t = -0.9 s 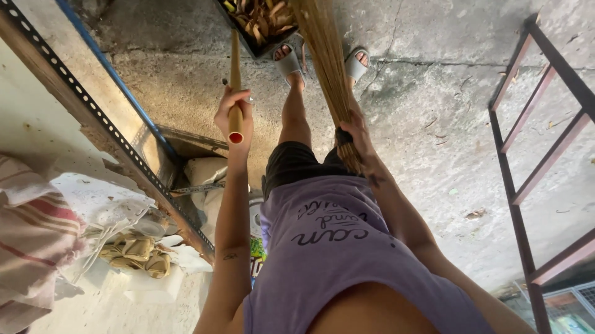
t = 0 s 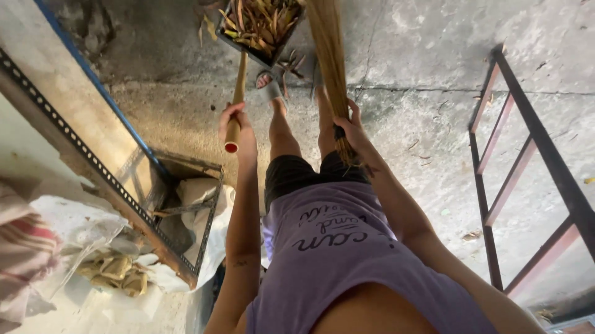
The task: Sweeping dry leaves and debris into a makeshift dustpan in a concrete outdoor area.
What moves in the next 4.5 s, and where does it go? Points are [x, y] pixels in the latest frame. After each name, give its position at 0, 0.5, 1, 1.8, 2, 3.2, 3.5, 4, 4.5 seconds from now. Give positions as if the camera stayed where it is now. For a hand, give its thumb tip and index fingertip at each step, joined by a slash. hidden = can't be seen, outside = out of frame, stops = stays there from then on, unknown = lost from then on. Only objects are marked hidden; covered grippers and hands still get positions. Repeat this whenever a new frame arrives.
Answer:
stick broom: [330, 60] [374, 24] [363, 27] [313, 48] [342, 56] [289, 73] [295, 50] [272, 41] [326, 48]
black dustpan with bamboo handle: [257, 28] [319, 2] [319, 4] [287, 8] [279, 9] [223, 56] stops
left hand: [240, 111]/[240, 106] [259, 97]/[261, 91] [265, 94]/[267, 89] [275, 94]/[277, 88] [254, 109]/[256, 104] [232, 127]/[229, 121] [232, 124]/[231, 119] [234, 123]/[233, 118] [237, 120]/[234, 115]
right hand: [337, 117]/[346, 97] [348, 68]/[363, 59] [341, 70]/[356, 57] [317, 112]/[329, 88] [338, 114]/[348, 94] [307, 124]/[313, 98] [305, 92]/[313, 75] [280, 68]/[286, 39] [337, 89]/[345, 68]

